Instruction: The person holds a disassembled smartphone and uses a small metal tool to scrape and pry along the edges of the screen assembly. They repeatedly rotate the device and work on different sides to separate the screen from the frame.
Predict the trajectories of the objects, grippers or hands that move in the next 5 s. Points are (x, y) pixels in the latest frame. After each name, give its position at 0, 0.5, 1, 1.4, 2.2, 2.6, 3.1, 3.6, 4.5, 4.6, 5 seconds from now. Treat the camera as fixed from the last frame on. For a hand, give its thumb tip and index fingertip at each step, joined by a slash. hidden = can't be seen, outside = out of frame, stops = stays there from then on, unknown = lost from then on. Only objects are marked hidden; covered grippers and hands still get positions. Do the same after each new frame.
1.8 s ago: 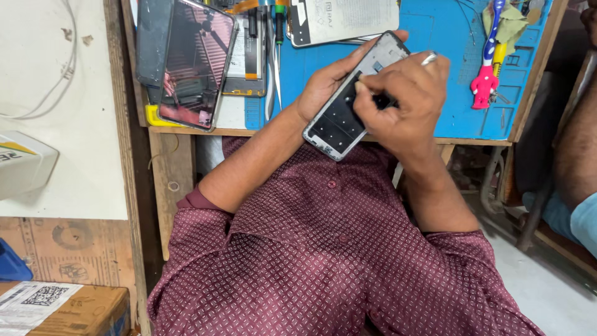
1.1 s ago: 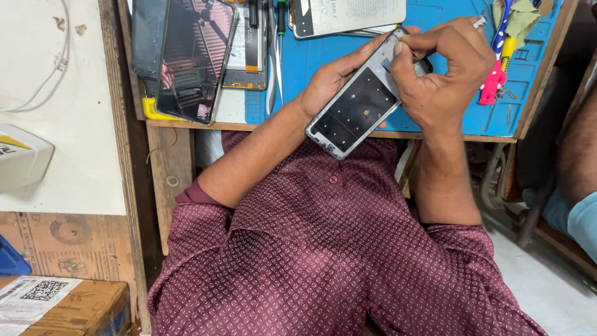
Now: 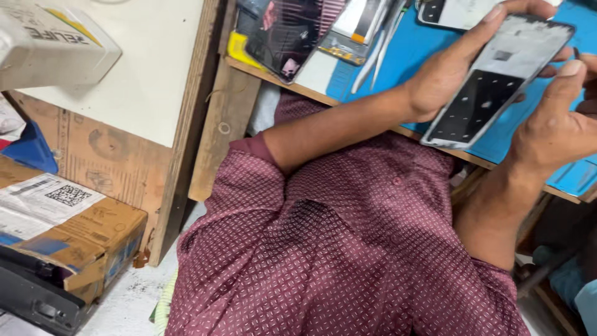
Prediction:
left hand: (491, 16)/(544, 18) (463, 25)/(513, 37) (463, 25)/(500, 37) (464, 28)/(501, 47) (455, 28)/(502, 37) (461, 28)/(521, 31) (449, 31)/(502, 34) (464, 30)/(527, 36) (457, 32)/(509, 39) (458, 33)/(511, 35) (456, 31)/(504, 36)
right hand: (568, 66)/(571, 60) (505, 55)/(514, 47) (487, 60)/(496, 53) (491, 53)/(499, 50) (512, 39)/(523, 43) (533, 36)/(542, 40) (546, 35)/(553, 38) (511, 48)/(520, 53) (555, 36)/(562, 41) stops

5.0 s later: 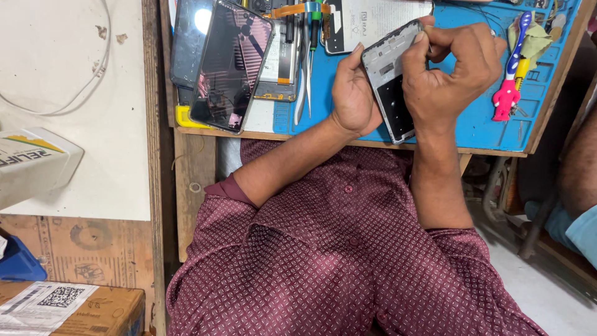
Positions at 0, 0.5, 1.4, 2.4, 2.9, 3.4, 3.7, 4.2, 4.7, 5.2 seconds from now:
disassembled gray and black smartphone frame: (402, 79) (403, 80) (405, 80) (405, 80) (400, 72) (445, 119) (441, 80) (434, 71) stops
left hand: (356, 47)/(394, 41) (356, 48)/(398, 43) (362, 49)/(404, 38) (363, 48)/(403, 42) (349, 43)/(403, 22) (431, 79)/(470, 95) (406, 64)/(449, 56) (396, 59)/(431, 55) (395, 59)/(428, 50) (392, 59)/(426, 55)
right hand: (419, 35)/(425, 40) (417, 33)/(425, 45) (421, 31)/(428, 41) (428, 26)/(436, 40) (456, 68)/(459, 70) (504, 81)/(499, 87) (461, 85)/(469, 81) (371, 102)/(377, 97) (372, 99)/(380, 95) (369, 97)/(375, 91)

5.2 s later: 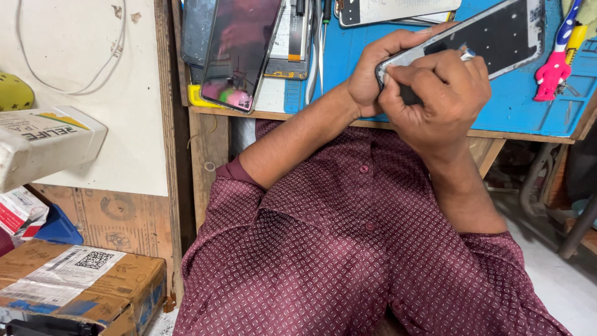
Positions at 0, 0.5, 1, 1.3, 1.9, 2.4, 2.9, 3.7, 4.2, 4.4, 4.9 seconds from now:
disassembled gray and black smartphone frame: (462, 49) (458, 50) (461, 46) (460, 49) (447, 43) (444, 49) (362, 83) (418, 86) (387, 76) (383, 77) (388, 79)
small thin metal blade: hidden hidden hidden hidden (499, 49) (508, 51) (446, 81) hidden hidden hidden (432, 55)
left hand: (416, 34)/(457, 29) (415, 35)/(456, 28) (414, 35)/(455, 22) (415, 33)/(452, 21) (405, 36)/outside (423, 59)/outside (366, 115)/(355, 42) (405, 125)/(402, 59) (383, 113)/(389, 58) (389, 108)/(386, 50) (401, 112)/(390, 55)
right hand: (386, 77)/(393, 71) (389, 85)/(393, 80) (395, 73)/(403, 66) (420, 62)/(429, 58) (498, 50)/(508, 49) (502, 59)/(511, 56) (456, 87)/(459, 82) (473, 64)/(473, 58) (464, 64)/(475, 57) (464, 60)/(474, 54) (448, 59)/(446, 60)

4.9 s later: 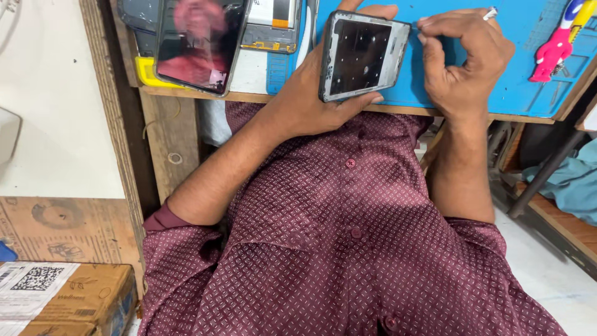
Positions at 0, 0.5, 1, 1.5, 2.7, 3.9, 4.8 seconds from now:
disassembled gray and black smartphone frame: (366, 57) (367, 60) (361, 50) (361, 45) (367, 47) (360, 41) (362, 57)
small thin metal blade: (415, 28) (405, 33) (412, 32) (404, 40) (409, 46) (406, 35) (456, 38)
left hand: (379, 97)/(371, 27) (380, 102)/(359, 26) (378, 101)/(366, 37) (380, 101)/(373, 47) (383, 101)/(370, 31) (381, 96)/(379, 44) (375, 111)/(378, 7)
right hand: (432, 34)/(431, 35) (421, 37)/(419, 40) (426, 29)/(427, 38) (422, 39)/(416, 49) (430, 47)/(423, 57) (422, 44)/(419, 51) (460, 39)/(472, 50)

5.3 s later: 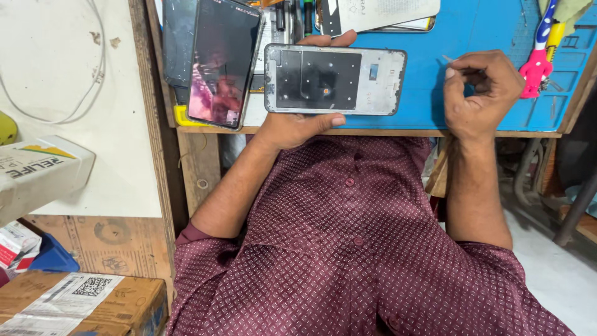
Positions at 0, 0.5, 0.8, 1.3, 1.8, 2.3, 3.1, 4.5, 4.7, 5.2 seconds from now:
disassembled gray and black smartphone frame: (335, 80) (329, 80) (345, 80) (348, 81) (345, 82) (348, 83) (347, 103) (381, 103) (380, 99) (376, 98)
small thin metal blade: (447, 60) (445, 61) (421, 74) (369, 68) (363, 75) (390, 94) (446, 74) hidden (396, 85) (358, 100)
left hand: (347, 121)/(326, 45) (347, 119)/(321, 36) (364, 129)/(361, 66) (367, 130)/(357, 68) (364, 130)/(350, 65) (365, 133)/(355, 75) (366, 146)/(341, 76) (385, 50)/(434, 49) (386, 47)/(429, 52) (378, 47)/(420, 47)
right hand: (456, 67)/(457, 69) (446, 77)/(448, 68) (421, 79)/(426, 78) (387, 65)/(378, 72) (378, 74)/(371, 82) (410, 98)/(401, 104) (451, 84)/(460, 79) (466, 71)/(476, 74) (403, 92)/(407, 86) (361, 100)/(367, 98)

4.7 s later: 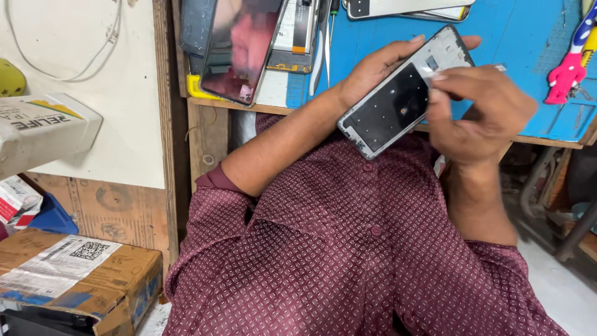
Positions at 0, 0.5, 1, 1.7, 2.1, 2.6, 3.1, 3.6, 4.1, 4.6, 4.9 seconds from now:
disassembled gray and black smartphone frame: (407, 92) (402, 91) (401, 95) (402, 94) (397, 100) (401, 95) (399, 106) (394, 107) (392, 110) (394, 114) (401, 110)
small thin metal blade: (429, 77) (386, 90) (420, 65) (390, 93) (429, 57) (356, 118) (449, 49) (441, 57) (449, 50) (457, 55) (475, 51)
left hand: (420, 37)/(465, 46) (411, 37)/(455, 41) (410, 44)/(436, 69) (412, 44)/(450, 52) (411, 46)/(438, 69) (412, 40)/(456, 46) (413, 58)/(438, 87) (407, 39)/(449, 74) (406, 43)/(446, 69) (407, 49)/(447, 64) (417, 40)/(459, 76)
right hand: (435, 84)/(441, 79) (389, 90)/(396, 88) (427, 73)/(433, 71) (399, 89)/(407, 89) (432, 70)/(438, 70) (360, 123)/(369, 119) (450, 56)/(464, 57) (444, 60)/(452, 60) (456, 49)/(464, 47) (463, 54)/(472, 52) (476, 55)/(483, 50)

